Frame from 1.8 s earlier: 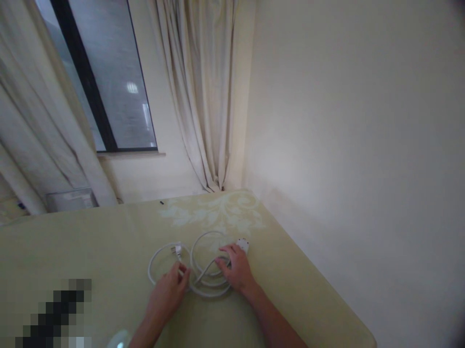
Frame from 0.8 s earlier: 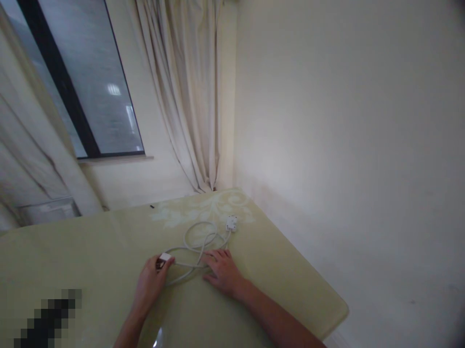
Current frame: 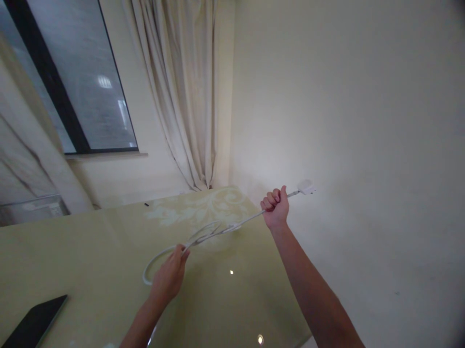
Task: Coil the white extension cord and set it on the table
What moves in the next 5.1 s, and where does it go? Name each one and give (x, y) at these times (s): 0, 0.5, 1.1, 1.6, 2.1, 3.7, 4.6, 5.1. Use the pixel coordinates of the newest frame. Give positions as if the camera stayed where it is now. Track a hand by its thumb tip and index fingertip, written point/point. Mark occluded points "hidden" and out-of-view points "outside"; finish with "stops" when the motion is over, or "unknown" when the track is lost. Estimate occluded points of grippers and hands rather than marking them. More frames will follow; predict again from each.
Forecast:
white extension cord: (214, 233) (217, 242) (217, 232) (208, 231) (211, 246) (213, 263) (205, 237) (200, 243)
left hand: (185, 253)/(186, 254) (187, 250)/(190, 250) (208, 242)/(208, 240) (187, 227)/(191, 231) (188, 227)/(193, 231) (210, 236)/(210, 242) (196, 227)/(197, 222) (194, 238)/(198, 232)
right hand: (284, 183)/(277, 201) (272, 200)/(265, 212) (279, 215)/(272, 215) (247, 236)/(246, 249) (236, 260)/(231, 254) unknown

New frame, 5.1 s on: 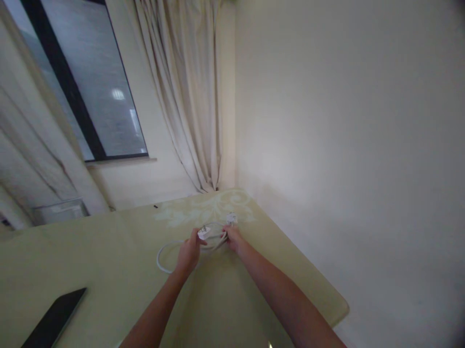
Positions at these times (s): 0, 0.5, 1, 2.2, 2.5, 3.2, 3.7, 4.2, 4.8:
white extension cord: (206, 244) (209, 241) (208, 243) (240, 260) (236, 260) (219, 249) (220, 241) (218, 244) (214, 248)
left hand: (199, 238)/(203, 233) (183, 216)/(184, 221) (174, 177)/(179, 175) (194, 235)/(193, 242) unknown

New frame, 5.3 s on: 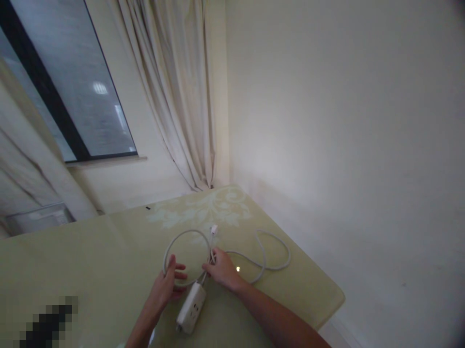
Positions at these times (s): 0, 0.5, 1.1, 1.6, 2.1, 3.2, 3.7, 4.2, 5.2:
white extension cord: (211, 266) (212, 263) (218, 268) (193, 258) (170, 223) (177, 271) (177, 265) (182, 253) (157, 250)
left hand: (174, 253)/(184, 268) (198, 266)/(197, 259) (197, 282)/(203, 282) (181, 258)/(177, 273) (111, 256)/(105, 262) (183, 260)/(189, 270) (195, 263)/(195, 274) (154, 277)/(164, 291) (148, 216)/(145, 211)
right hand: (204, 266)/(206, 259) (204, 272)/(209, 262) (226, 245)/(223, 238) (224, 228)/(225, 233) (240, 204)/(245, 209) (193, 290)/(194, 290) (218, 268)/(213, 266) (234, 213)/(237, 220) (223, 309)/(206, 288)

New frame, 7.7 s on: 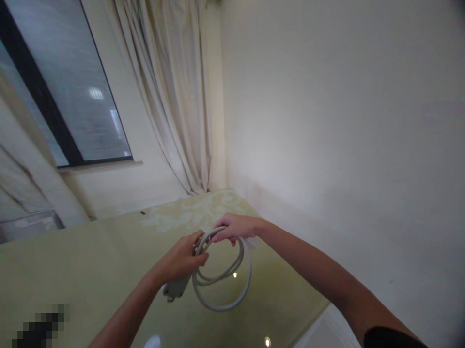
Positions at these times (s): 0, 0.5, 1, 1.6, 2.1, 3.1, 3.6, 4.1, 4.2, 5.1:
white extension cord: (214, 271) (226, 250) (242, 223) (239, 230) (226, 249) (209, 258) (218, 259) (199, 258) (197, 255) (215, 260)
left hand: (205, 255)/(205, 250) (213, 245)/(214, 231) (223, 271)/(226, 261) (221, 269)/(224, 258) (214, 270)/(214, 269) (205, 277)/(203, 281) (213, 293)/(219, 290) (169, 318)/(149, 300) (160, 303)/(152, 292) (183, 314)/(185, 313)
right hand: (212, 244)/(214, 242) (225, 233)/(229, 233) (246, 220)/(253, 214) (245, 225)/(245, 219) (229, 239)/(231, 237) (236, 192)/(251, 193) (237, 171)/(256, 179) (229, 152)/(233, 164) (223, 152)/(225, 164) (232, 194)/(230, 197)

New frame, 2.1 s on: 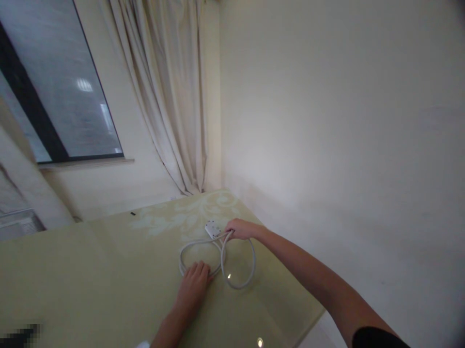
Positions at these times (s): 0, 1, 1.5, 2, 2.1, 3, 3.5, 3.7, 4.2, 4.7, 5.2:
white extension cord: (221, 253) (203, 264) (212, 267) (192, 269) (190, 265) (209, 266) (208, 264) (209, 265) (206, 270) (199, 227) (225, 242)
left hand: (207, 276)/(208, 274) (198, 283)/(196, 288) (206, 301)/(212, 297) (157, 332)/(135, 313) (148, 315)/(140, 303) (173, 326)/(175, 325) (175, 285)/(162, 271) (174, 281)/(161, 264) (145, 262)/(147, 252) (139, 171)/(157, 167) (206, 242)/(225, 220)
right hand: (224, 243)/(226, 241) (233, 195)/(247, 197) (235, 174)/(254, 183) (227, 154)/(230, 167) (220, 153)/(222, 166) (228, 197)/(226, 200) (216, 192)/(212, 196) (216, 188)/(213, 191) (244, 193)/(235, 193) (251, 177)/(243, 175) (256, 171)/(250, 170)

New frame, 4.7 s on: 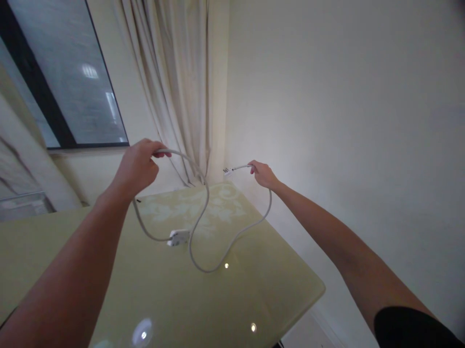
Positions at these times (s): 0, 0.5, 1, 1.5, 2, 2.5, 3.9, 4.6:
white extension cord: (203, 215) (227, 230) (231, 239) (236, 244) (229, 240) (229, 247) (220, 268) (213, 268)
left hand: (149, 157)/(165, 155) (210, 228)/(229, 209) (222, 282)/(232, 277) (182, 272)/(183, 259) (186, 263)/(181, 263) (166, 258)/(162, 251) (200, 227)/(204, 224) (193, 246)/(195, 243)
right hand: (255, 170)/(247, 168) (260, 165)/(254, 164) (269, 157)/(261, 151) (247, 151)/(249, 157) (236, 204)/(236, 206) (224, 198)/(225, 200) (215, 236)/(215, 231) (210, 226)/(214, 225)

